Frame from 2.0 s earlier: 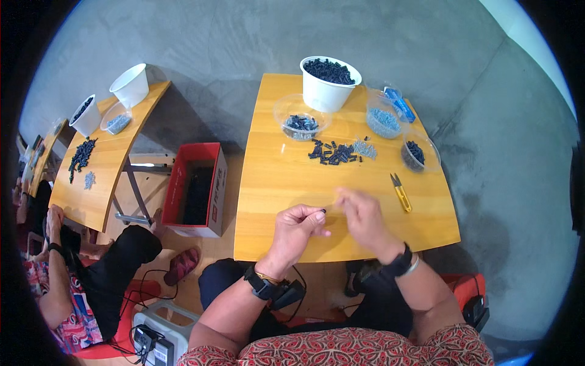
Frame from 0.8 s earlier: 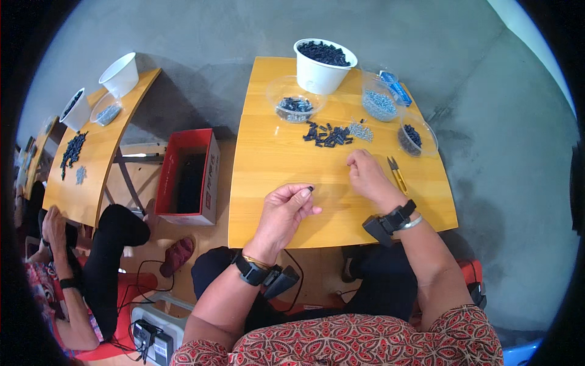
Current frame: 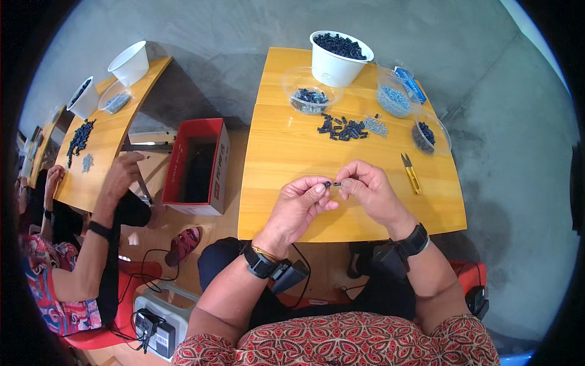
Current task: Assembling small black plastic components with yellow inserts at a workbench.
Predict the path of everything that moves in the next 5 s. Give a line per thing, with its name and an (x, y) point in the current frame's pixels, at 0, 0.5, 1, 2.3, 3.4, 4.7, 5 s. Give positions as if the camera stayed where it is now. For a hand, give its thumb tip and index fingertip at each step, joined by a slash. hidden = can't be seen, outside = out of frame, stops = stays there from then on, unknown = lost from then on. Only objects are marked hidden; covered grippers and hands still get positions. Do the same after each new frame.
small black plastic sleeve: (327, 184) (328, 191) (336, 194) (359, 221) (348, 214) hidden hidden
small black plastic plug: (337, 184) (333, 191) (342, 193) (366, 224) (352, 216) hidden hidden
left hand: (322, 185)/(330, 180) (324, 190)/(332, 186) (329, 189)/(335, 191) (345, 214)/(359, 213) (347, 215)/(351, 210) (333, 218)/(335, 221) (335, 218)/(335, 220)
right hand: (342, 182)/(338, 180) (340, 190)/(337, 188) (350, 196)/(345, 190) (378, 231)/(379, 227) (359, 222)/(360, 219) (338, 184)/(338, 188) (337, 182)/(336, 186)

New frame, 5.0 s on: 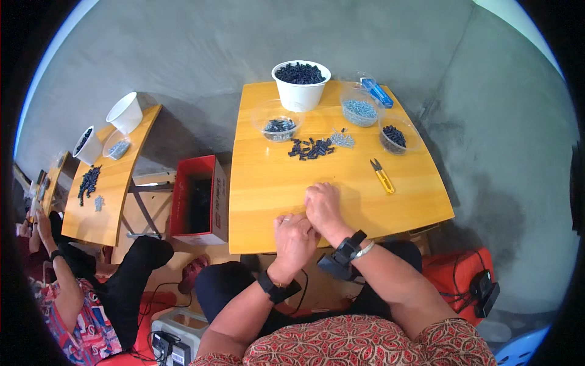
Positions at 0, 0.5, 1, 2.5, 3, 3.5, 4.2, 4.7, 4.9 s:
small black plastic sleeve: hidden (310, 216) (334, 238) hidden hidden hidden hidden hidden hidden
small black plastic sleeve: hidden hidden hidden hidden (327, 156) (330, 169) (299, 216) (300, 212) (295, 209)
left hand: (312, 227)/(312, 229) (314, 219)/(318, 221) (327, 244)/(332, 238) (307, 221)/(310, 218) (305, 224)/(309, 218) (303, 217)/(307, 210) (296, 219)/(301, 213) (297, 216)/(302, 211) (292, 212)/(300, 207)
right hand: (311, 196)/(310, 199) (326, 229)/(325, 218) (348, 239)/(344, 232) (336, 150)/(335, 149) (332, 159)/(330, 155) (334, 172)/(334, 168) (360, 145)/(361, 144) (354, 161)/(354, 158) (354, 163)/(352, 158)

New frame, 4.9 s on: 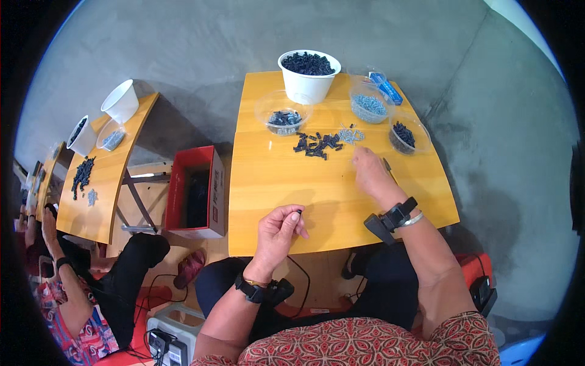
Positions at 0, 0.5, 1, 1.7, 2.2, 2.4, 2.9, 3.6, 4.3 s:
small black plastic sleeve: (299, 211) (286, 207) (304, 222) (304, 216) (310, 224) (317, 234) (322, 250) (326, 253) (321, 241)
tiny metal spring: hidden hidden hidden hidden (331, 223) (334, 227) (329, 248) (330, 255) (325, 237)
left hand: (296, 214)/(304, 209) (284, 205)/(289, 203) (303, 224)/(310, 224) (302, 219)/(309, 214) (307, 230)/(314, 220) (313, 240)/(320, 231) (313, 254)/(324, 247) (320, 256)/(326, 249) (314, 247)/(321, 239)
right hand: (360, 164)/(358, 159) (357, 175)/(357, 169) (336, 171)/(336, 165) (310, 183)/(309, 179) (333, 223)/(326, 218) (337, 230)/(332, 223) (336, 244)/(335, 241) (334, 251)/(336, 251) (338, 250)/(327, 218)

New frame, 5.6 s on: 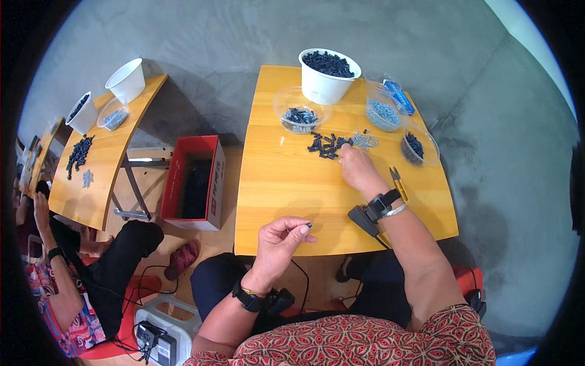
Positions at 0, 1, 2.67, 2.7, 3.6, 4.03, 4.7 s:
small black plastic sleeve: (309, 224) (335, 245) (332, 249) (332, 250) (329, 226) hidden hidden
small black plastic plug: hidden (347, 246) (338, 248) (338, 249) (332, 226) hidden hidden
left hand: (305, 227)/(308, 225) (329, 250)/(335, 241) (325, 247)/(332, 246) (324, 247)/(331, 245) (327, 230)/(327, 228) (323, 234)/(325, 234) (320, 233)/(321, 235)
right hand: (343, 160)/(344, 156) (354, 245)/(352, 242) (352, 248)/(350, 241) (352, 251)/(350, 243) (338, 231)/(338, 233) (325, 199)/(318, 196) (324, 198)/(321, 198)

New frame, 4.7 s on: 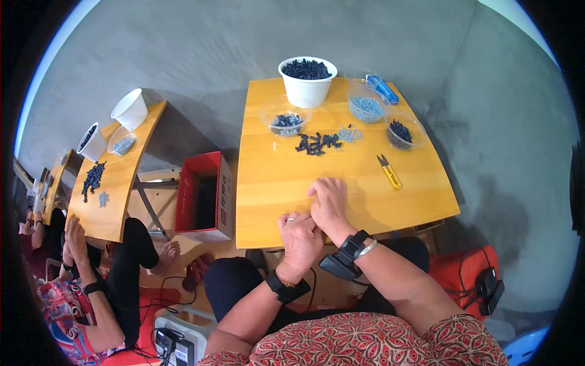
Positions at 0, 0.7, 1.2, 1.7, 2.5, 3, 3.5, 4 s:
yellow thread snips: (389, 171) (389, 171) (389, 171) (389, 171) (389, 171) (387, 176) (361, 262) (339, 259)
small black plastic sleeve: hidden (310, 204) (327, 216) (320, 219) (319, 213) (311, 217) (312, 227) (312, 225)
small black plastic plug: hidden hidden (333, 215) (327, 216) (320, 208) (311, 212) (315, 221) (314, 220)
left hand: (316, 227)/(317, 228) (312, 207)/(316, 213) (319, 218)/(325, 217) (315, 222)/(315, 212) (311, 217)/(325, 215) (302, 223)/(314, 217) (306, 236)/(311, 226) (307, 234)/(314, 221)
right hand: (317, 194)/(314, 195) (326, 223)/(325, 209) (339, 219)/(336, 212) (341, 219)/(338, 211) (394, 162)/(397, 157) (391, 183)/(394, 175) (359, 253)/(346, 228) (351, 248)/(328, 228)

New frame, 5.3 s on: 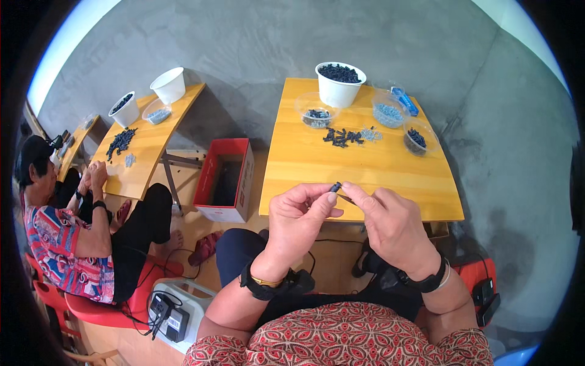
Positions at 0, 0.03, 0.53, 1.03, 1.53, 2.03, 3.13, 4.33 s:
yellow thread snips: (349, 200) (349, 200) (355, 196) (354, 199) (354, 199) (364, 207) (369, 209) (393, 177)
small black plastic sleeve: (335, 188) (335, 188) (341, 189) (339, 190) (341, 188) (349, 200) (356, 197) (330, 196)
small black plastic plug: (338, 185) (339, 185) (347, 185) (344, 187) (344, 185) (353, 197) (359, 196) (333, 196)
left hand: (331, 195)/(336, 187) (332, 195)/(336, 187) (334, 197)/(338, 186) (334, 196)/(335, 187) (332, 188)/(341, 199) (338, 193)/(350, 215) (346, 197)/(357, 202) (327, 198)/(328, 196)
right hand: (371, 212)/(352, 186) (371, 212)/(352, 186) (367, 207)/(351, 173) (368, 212)/(351, 178) (368, 209)/(350, 178) (382, 211)/(358, 189) (376, 207)/(362, 193) (336, 200)/(338, 197)

